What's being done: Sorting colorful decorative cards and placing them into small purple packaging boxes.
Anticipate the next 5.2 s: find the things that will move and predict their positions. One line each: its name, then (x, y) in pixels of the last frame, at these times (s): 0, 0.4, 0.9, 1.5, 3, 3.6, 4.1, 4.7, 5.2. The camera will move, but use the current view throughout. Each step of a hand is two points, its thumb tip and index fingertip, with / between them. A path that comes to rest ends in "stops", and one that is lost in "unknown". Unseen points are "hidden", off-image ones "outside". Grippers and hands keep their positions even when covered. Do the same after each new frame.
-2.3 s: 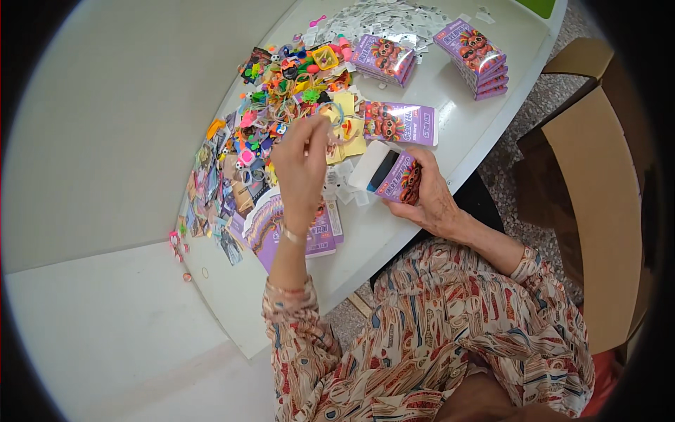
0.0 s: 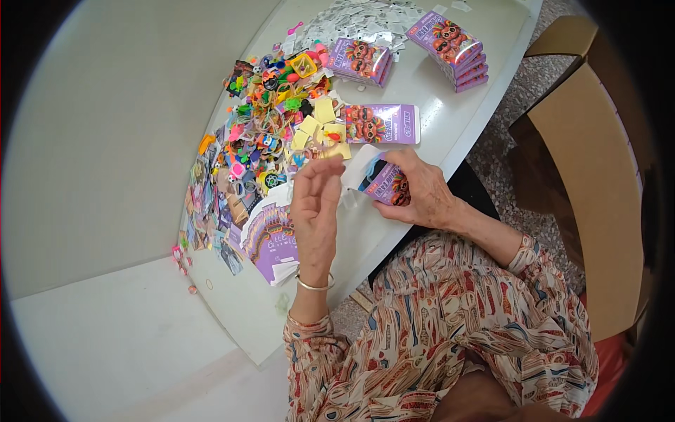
small purple packaging box: (384, 181) (390, 184) (391, 179) (395, 178) (347, 46) stops
small purple packaging box: (381, 123) (381, 123) (381, 123) (381, 123) (378, 123) (416, 143) (398, 137) (413, 144) (406, 156)
light blue plastic ring: (371, 177) (386, 174) hidden hidden hidden hidden hidden hidden hidden
left hand: (336, 176)/(332, 158) (376, 185)/(378, 165) (380, 178)/(376, 161) (386, 196)/(381, 163) (384, 200)/(373, 178) (420, 175)/(393, 139) (321, 145)/(315, 141) (334, 186)/(326, 174) (336, 182)/(334, 180)
right hand: (382, 202)/(386, 149) (386, 203)/(390, 156) (384, 200)/(393, 144) (385, 202)/(393, 145) (387, 139)/(385, 85) (396, 185)/(403, 123) (400, 166)/(408, 113) (427, 169)/(424, 114) (424, 179)/(417, 136)

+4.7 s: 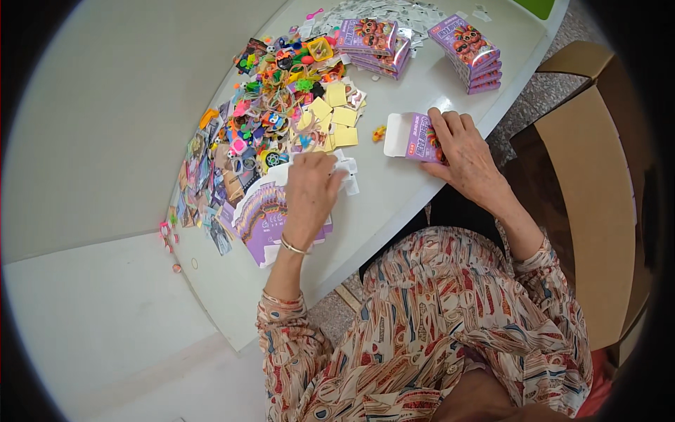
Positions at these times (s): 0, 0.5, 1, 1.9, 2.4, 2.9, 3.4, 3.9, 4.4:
small purple packaging box: (420, 138) (416, 147) (389, 144) (410, 150) (405, 153) (420, 140) (426, 153) (433, 163) (427, 155)
small cartoon sticker: hidden hidden hidden hidden hidden hidden (332, 120) (385, 176) (425, 156)
left hand: (336, 170)/(330, 157) (338, 167)/(336, 165) (326, 143)/(297, 131) (346, 140)/(348, 133) (373, 149)/(373, 136) (357, 119)/(338, 117) (327, 120)/(326, 120) (363, 182)/(363, 164) (391, 168)/(400, 143)
right hand: (431, 164)/(434, 110) (426, 174)/(425, 131) (382, 167)/(401, 122) (412, 181)/(419, 130) (406, 179)/(411, 130) (415, 162)/(432, 117) (414, 177)/(435, 122) (409, 187)/(438, 130) (409, 183)/(435, 130)

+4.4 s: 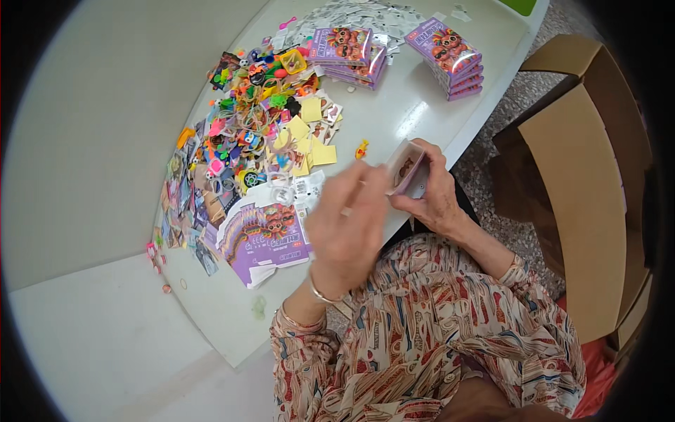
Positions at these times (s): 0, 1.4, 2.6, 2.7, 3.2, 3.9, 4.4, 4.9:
small purple packaging box: (408, 170) (420, 142) (416, 143) (403, 146) (378, 161) (386, 162) (394, 159) (396, 150)
blue filmstrip card: hidden hidden (239, 183) (232, 190) (270, 173) (346, 164) (376, 141) (374, 137)
left hand: (370, 190)/(378, 166) (274, 172)/(265, 160) (241, 185)/(224, 186) (225, 194)/(216, 197) (244, 172)/(241, 166) (326, 163)/(323, 146) (364, 159)/(368, 143) (318, 110)/(301, 118)
right hand: (390, 197)/(415, 142) (399, 170)/(429, 124) (403, 170)/(431, 122) (392, 174)/(420, 123) (382, 184)/(389, 131) (385, 191)/(393, 135) (389, 185)/(402, 132) (386, 175)/(409, 124)

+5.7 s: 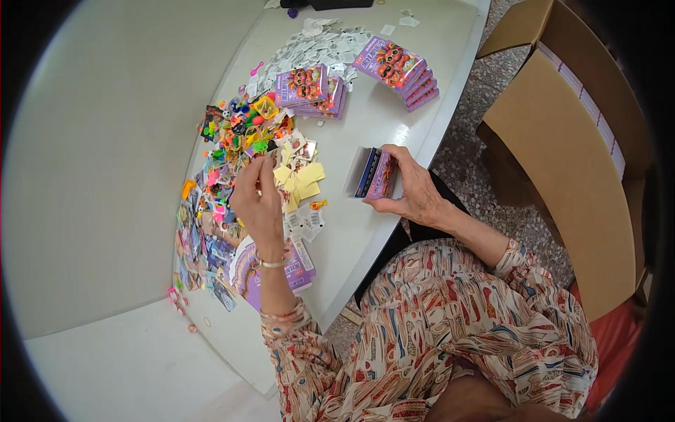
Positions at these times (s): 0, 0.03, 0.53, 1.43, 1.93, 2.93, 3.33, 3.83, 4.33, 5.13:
small purple packaging box: (381, 174) (381, 174) (377, 177) (378, 180) (402, 188) (386, 185) (386, 178) (384, 178) (374, 146) (387, 132)
blue filmstrip card: (368, 173) (369, 173) (359, 163) (363, 170) (297, 232) (357, 180) (354, 176) (345, 179) (279, 172) (298, 196)
small cartoon sticker: (273, 157) (274, 157) (348, 171) (359, 180) (276, 257) (347, 197) (346, 203) (327, 200) (266, 207) (292, 222)
left hand: (274, 163)/(269, 161) (279, 165)/(273, 162) (341, 177)/(339, 168) (349, 189)/(346, 184) (262, 264)/(263, 256) (338, 213)/(333, 204) (340, 209)/(335, 205) (323, 202)/(313, 201) (263, 206)/(260, 214) (290, 224)/(285, 229)
right hand: (372, 204)/(382, 150) (372, 203)/(383, 150) (371, 202)/(382, 151) (371, 205)/(382, 154) (387, 211)/(399, 151) (385, 210)/(391, 153) (384, 206)/(389, 148) (382, 202)/(388, 149) (393, 171)/(382, 122) (421, 139)/(384, 108)

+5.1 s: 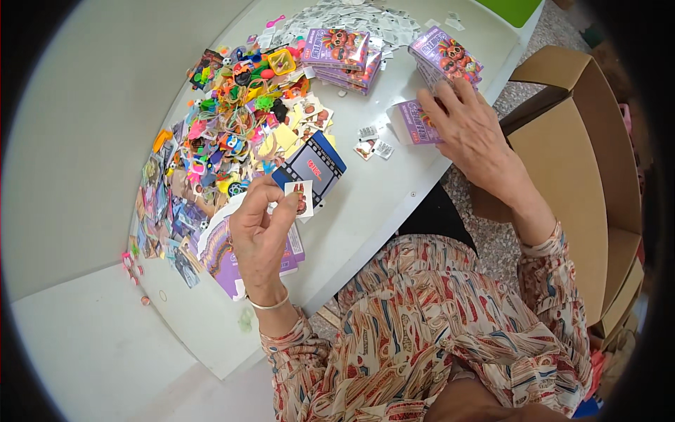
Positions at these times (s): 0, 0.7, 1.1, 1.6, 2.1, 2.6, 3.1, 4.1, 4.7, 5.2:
small purple packaging box: (418, 122) (410, 163) (421, 151) (406, 169) (440, 149) (439, 144) (438, 144) (442, 144) (423, 146) (400, 158)
blue filmstrip card: (312, 169) (360, 174) (373, 155) (373, 155) (432, 142) (432, 137) (431, 137) (433, 136) (408, 137) (389, 135)
small cartoon sticker: (299, 198) (340, 192) (351, 190) hidden hidden hidden hidden hidden hidden hidden
small white barcode labels: (376, 141) (376, 141) (376, 141) (376, 141) (376, 141) (376, 141) (376, 141) hidden (352, 132) hidden
left hand: (295, 201)/(289, 205) (336, 192)/(328, 198) (349, 187)/(342, 188) (376, 171)/(370, 170) (347, 144)/(342, 137) (360, 158)/(350, 146) (359, 151)/(355, 141) (356, 142)/(353, 139) (350, 129)/(343, 123) (380, 160)/(388, 137)
right hand: (448, 139)/(426, 98) (421, 194)/(412, 135) (424, 179)/(432, 123) (412, 200)/(414, 142) (431, 182)/(448, 130) (431, 174)/(451, 126) (430, 175)/(450, 128) (431, 175)/(451, 126) (416, 174)/(444, 122) (394, 183)/(411, 133)

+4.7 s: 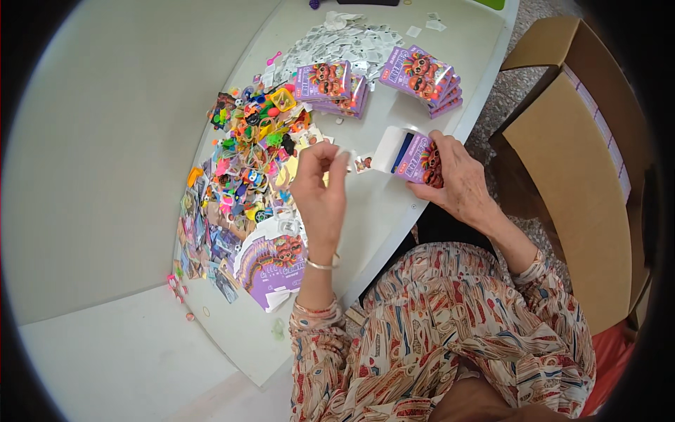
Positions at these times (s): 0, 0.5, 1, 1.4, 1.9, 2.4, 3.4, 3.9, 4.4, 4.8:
small purple packaging box: (418, 158) (397, 173) (383, 164) (377, 166) (374, 167) (371, 168) (369, 167) (370, 168) stops
blue filmstrip card: (402, 153) (385, 154) (371, 157) (364, 159) stops
left hand: (343, 156)/(336, 152) (372, 180)/(376, 159) (286, 177)/(279, 173) (277, 165)/(274, 162) (277, 152)/(272, 151) (342, 165)/(343, 152) (329, 167)/(322, 156) (335, 160)/(325, 165) (342, 165)/(335, 164) (346, 172)/(339, 171)
right hand: (415, 187)/(434, 131) (397, 197)/(403, 148) (375, 189)/(393, 137) (372, 189)/(384, 137) (371, 191)/(382, 140) (367, 191)/(378, 137) (369, 191)/(382, 139) (368, 195)/(380, 141) stops

